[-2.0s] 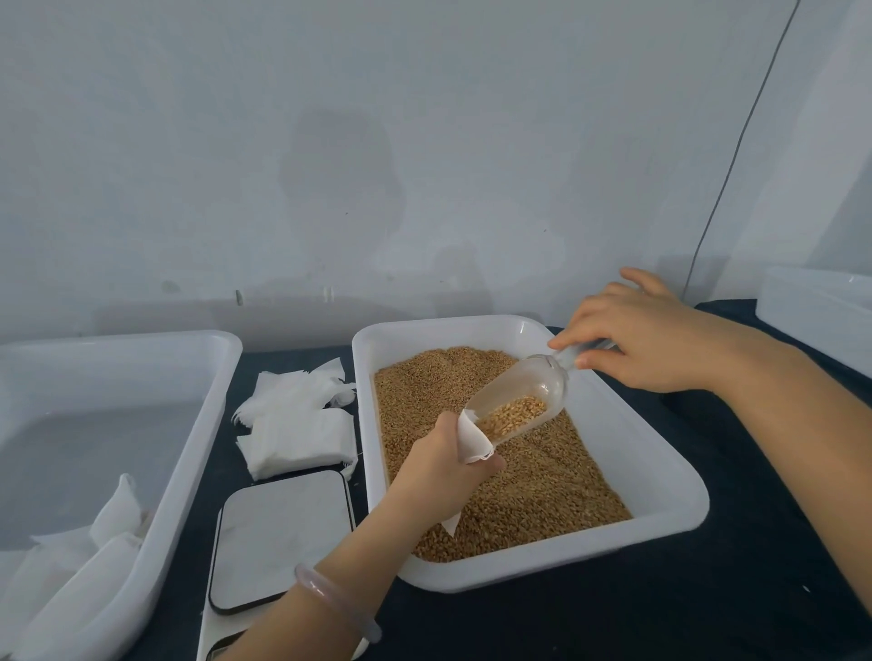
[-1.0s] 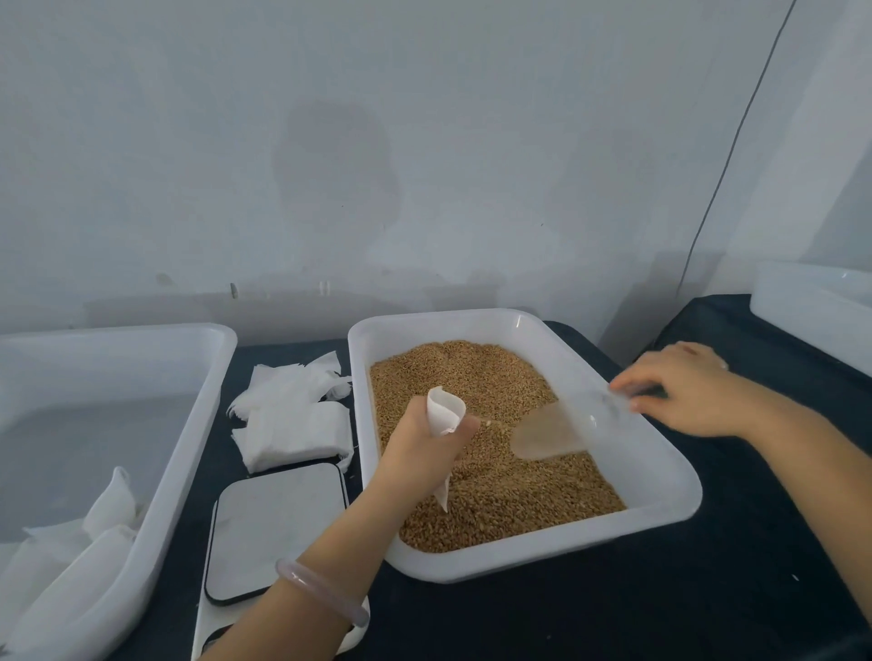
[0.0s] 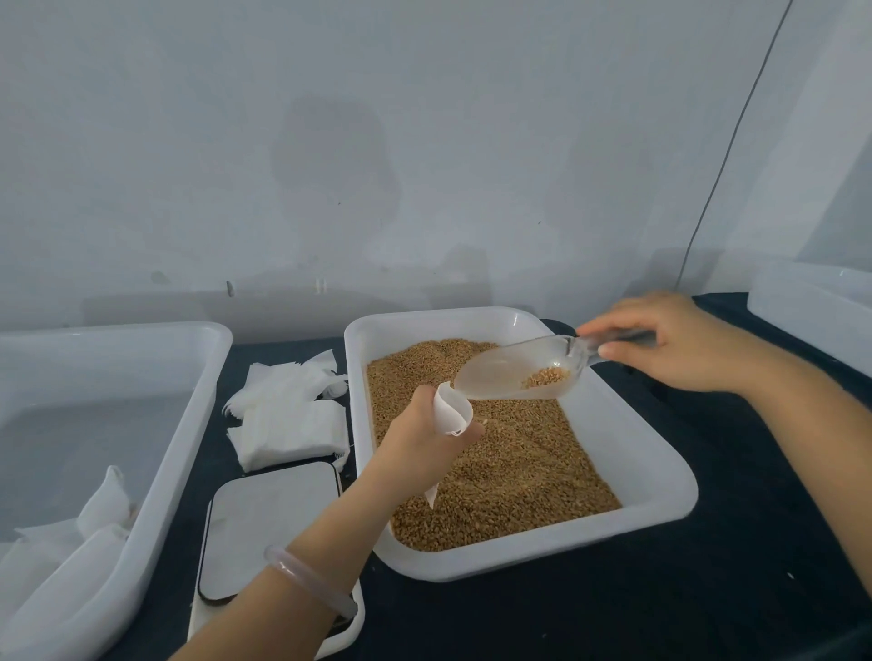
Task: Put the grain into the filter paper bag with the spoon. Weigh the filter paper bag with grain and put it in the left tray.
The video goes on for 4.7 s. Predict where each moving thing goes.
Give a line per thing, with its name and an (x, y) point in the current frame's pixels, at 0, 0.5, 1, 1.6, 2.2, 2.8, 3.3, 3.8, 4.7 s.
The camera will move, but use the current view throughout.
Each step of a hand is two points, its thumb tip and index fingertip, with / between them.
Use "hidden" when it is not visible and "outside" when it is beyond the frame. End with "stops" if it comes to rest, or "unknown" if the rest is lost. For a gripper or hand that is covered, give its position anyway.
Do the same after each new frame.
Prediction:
clear plastic scoop: (534, 368) (512, 374) (556, 426) (535, 419) (503, 380) (505, 380) (487, 456) (480, 462) (480, 462)
white filter paper bag: (447, 428) (452, 437) (431, 418) (426, 427) (437, 437) (436, 435) (409, 427) (408, 407) (268, 454)
left hand: (480, 418)/(449, 397) (486, 429)/(457, 409) (462, 403)/(429, 386) (459, 415)/(429, 390) (469, 430)/(440, 405) (466, 424)/(440, 407) (421, 369)/(441, 400) (427, 350)/(453, 373) (260, 460)/(247, 461)
right hand: (592, 344)/(566, 333) (556, 321)/(525, 310) (595, 384)/(570, 372) (589, 406)/(568, 392) (550, 330)/(520, 321) (555, 348)/(527, 334) (529, 448)/(512, 431) (420, 411)/(409, 398) (269, 478)/(273, 454)

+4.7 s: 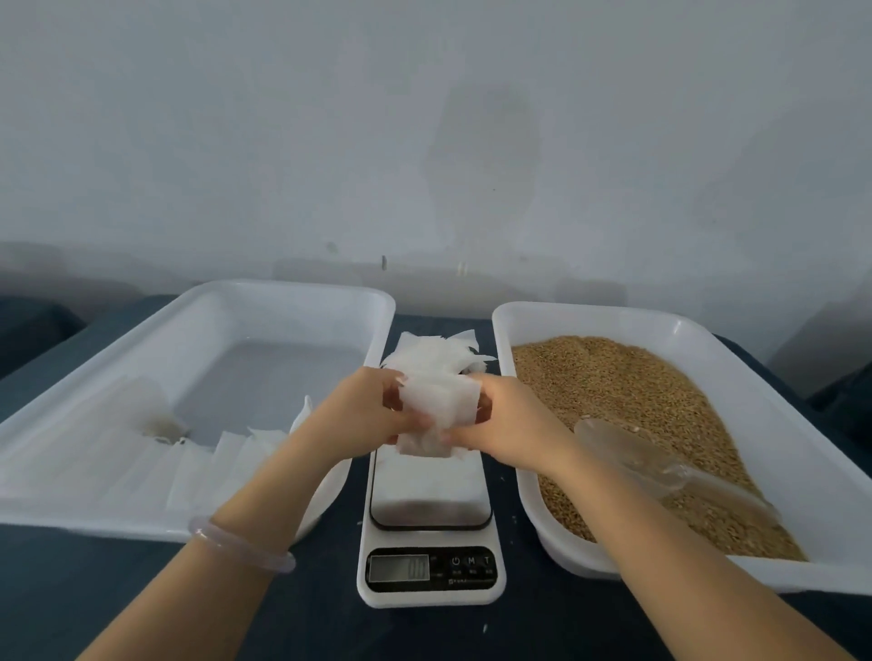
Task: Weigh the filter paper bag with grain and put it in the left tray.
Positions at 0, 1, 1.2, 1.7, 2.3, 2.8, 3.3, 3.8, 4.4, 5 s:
clear plastic scoop: (651, 463) (651, 463) (651, 463) (651, 463) (651, 463) (651, 463) (651, 463) (651, 463) (651, 463) (638, 442)
white filter paper bag: (436, 413) (425, 452) (425, 459) (425, 459) (431, 449) (432, 449) (432, 451) (457, 409) (445, 435) (442, 440)
left hand: (429, 416)/(418, 415) (416, 450)/(398, 446) (412, 448)/(406, 438) (413, 446)/(407, 443) (427, 448)/(414, 410) (430, 444)/(412, 410) (422, 429)/(411, 423) (487, 453)/(496, 408) (469, 473)/(462, 445) (450, 449)/(443, 440)
right hand: (437, 434)/(440, 413) (442, 449)/(455, 458) (438, 456)/(449, 464) (421, 461)/(451, 465) (468, 429)/(452, 393) (468, 429)/(448, 395) (453, 436)/(441, 410) (457, 374)/(454, 369) (673, 465)/(656, 435) (699, 442)/(672, 408)

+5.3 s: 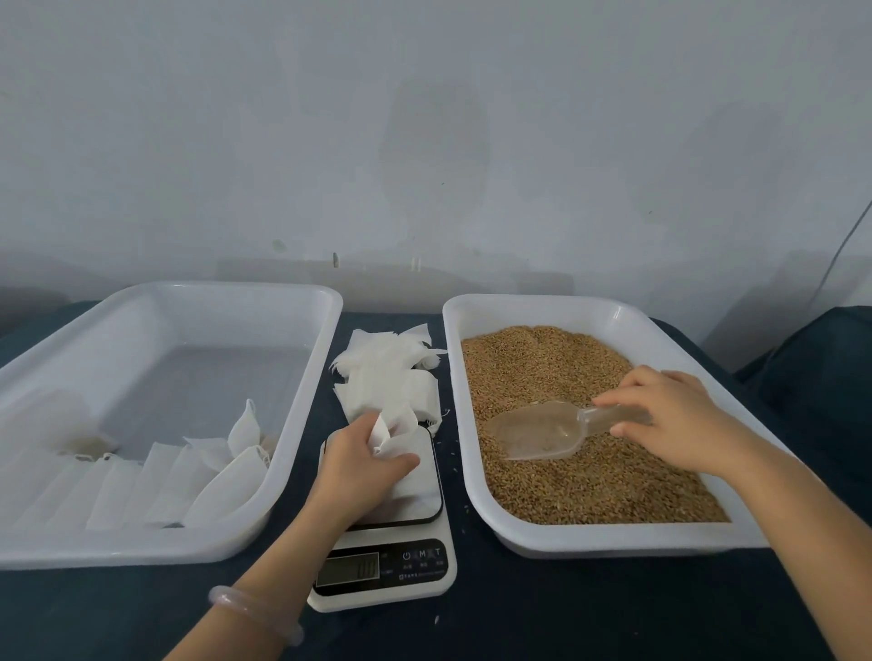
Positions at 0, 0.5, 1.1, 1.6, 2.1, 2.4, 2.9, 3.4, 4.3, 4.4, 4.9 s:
clear plastic scoop: (550, 431) (620, 418) (476, 400) (452, 388) (456, 396) (472, 401) (554, 426) stops
left hand: (413, 454)/(401, 434) (417, 451)/(411, 420) (421, 441)/(409, 422) (436, 433)/(417, 412) (429, 427)/(415, 408) (416, 444)/(398, 407) (381, 448)/(382, 465) (345, 454)/(357, 470) (397, 471)/(391, 398) (394, 462)/(390, 400) (376, 439)/(385, 415)
right hand: (606, 428)/(586, 394) (690, 425)/(672, 392) (552, 390)/(530, 356) (525, 340)/(495, 324) (525, 360)/(499, 335) (540, 416)/(523, 387) (613, 452)/(602, 432) (546, 403)/(549, 355) (372, 473)/(384, 383) (374, 454)/(384, 385) (401, 440)/(390, 402)

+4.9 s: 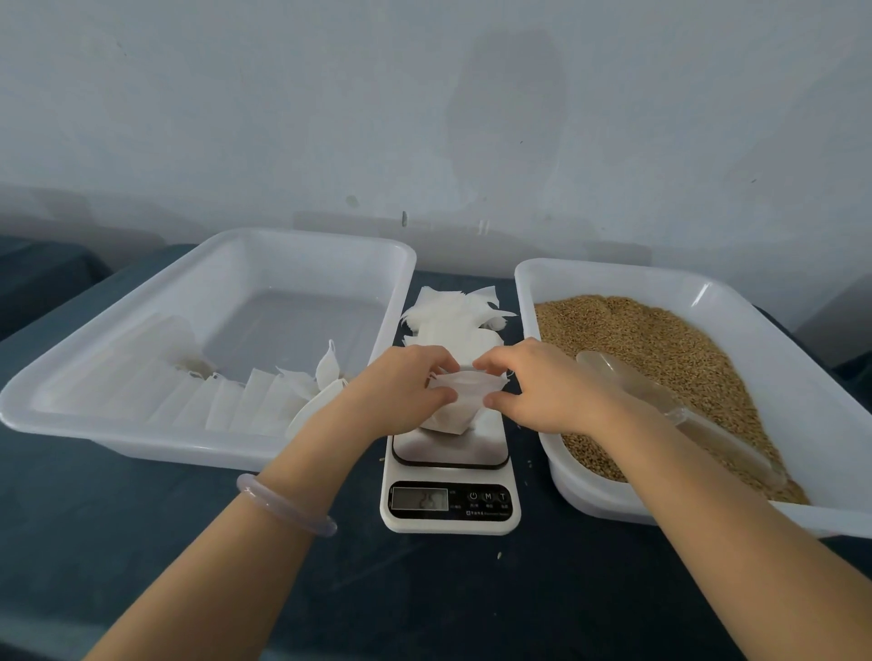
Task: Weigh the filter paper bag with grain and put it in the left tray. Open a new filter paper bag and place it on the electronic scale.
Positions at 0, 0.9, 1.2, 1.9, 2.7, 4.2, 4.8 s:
white filter paper bag: (461, 401) (404, 351) (325, 313) (338, 354) stops
white filter paper bag: hidden hidden hidden hidden (458, 341) (484, 335) (481, 349)
left hand: (452, 385)/(460, 365) (411, 330)/(387, 333) (317, 308)/(308, 309) (323, 367)/(319, 364) (467, 353)/(467, 348) (475, 320)/(473, 321) (476, 363)/(458, 339)
right hand: (476, 389)/(466, 353) (401, 314)/(403, 320) (363, 331)/(360, 298) (368, 350)/(365, 354) (499, 341)/(495, 320) (483, 334)/(486, 301) (500, 350)/(498, 313)

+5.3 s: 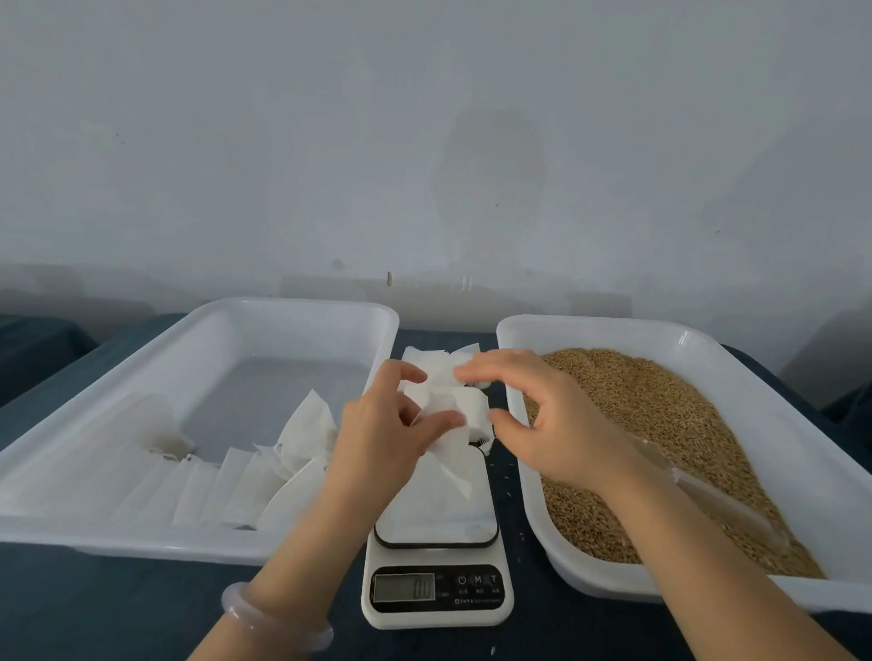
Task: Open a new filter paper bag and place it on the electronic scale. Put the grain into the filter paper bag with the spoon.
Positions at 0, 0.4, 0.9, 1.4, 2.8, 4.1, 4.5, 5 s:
clear plastic scoop: (654, 461) (654, 461) (654, 461) (654, 461) (654, 461) (670, 462) (646, 493) (748, 418)
white filter paper bag: (448, 439) (438, 501) (465, 441) (458, 446) (490, 470) (530, 422) (574, 405) (606, 421)
left hand: (463, 411)/(427, 385) (487, 458)/(458, 389) (477, 453)/(457, 472) (459, 433)/(438, 470) (482, 471)/(463, 436) (577, 419)/(562, 398) (619, 428)/(577, 379) (639, 449)/(601, 399)
right hand: (485, 412)/(450, 377) (468, 443)/(448, 439) (489, 404)/(484, 409) (476, 430)/(491, 434) (502, 455)/(510, 456) (750, 464)/(724, 431) (715, 488)/(685, 452) (855, 435)/(825, 403)

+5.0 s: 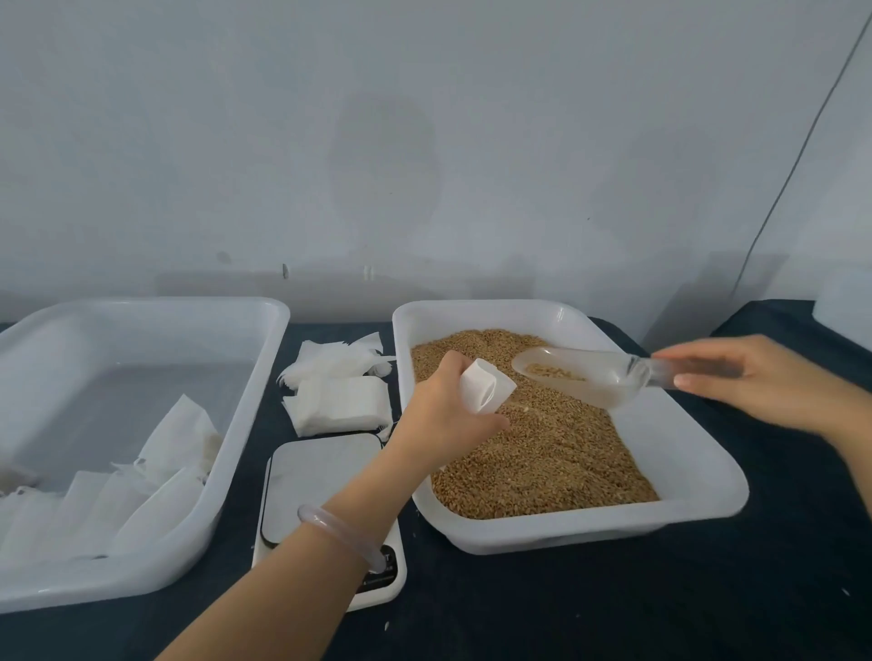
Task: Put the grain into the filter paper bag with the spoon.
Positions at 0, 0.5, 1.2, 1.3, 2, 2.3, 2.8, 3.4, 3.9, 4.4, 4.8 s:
clear plastic scoop: (593, 376) (573, 383) (563, 382) (559, 380) (549, 366) (546, 367) (589, 353) (533, 451) (574, 397) (571, 374) (555, 364)
white filter paper bag: (482, 393) (491, 405) (492, 432) (492, 432) (490, 422) (493, 423) (482, 414) (475, 406) (480, 406) (486, 415) (488, 419)
left hand: (510, 415)/(477, 373) (525, 421)/(495, 376) (548, 425)/(508, 399) (547, 424)/(507, 396) (544, 409)/(502, 388) (545, 413)/(498, 388) (528, 392)/(487, 382) (521, 390)/(482, 370) (526, 398)/(487, 376) (528, 413)/(491, 384) (534, 416)/(496, 382)
right hand: (667, 382)/(646, 358) (643, 362)/(617, 346) (620, 340)/(594, 326) (615, 333)/(587, 320) (602, 310)/(575, 289) (598, 310)/(568, 289) (658, 333)/(641, 307) (584, 430)/(570, 410) (641, 402)/(629, 380) (650, 352)/(635, 328) (620, 319)/(600, 303)

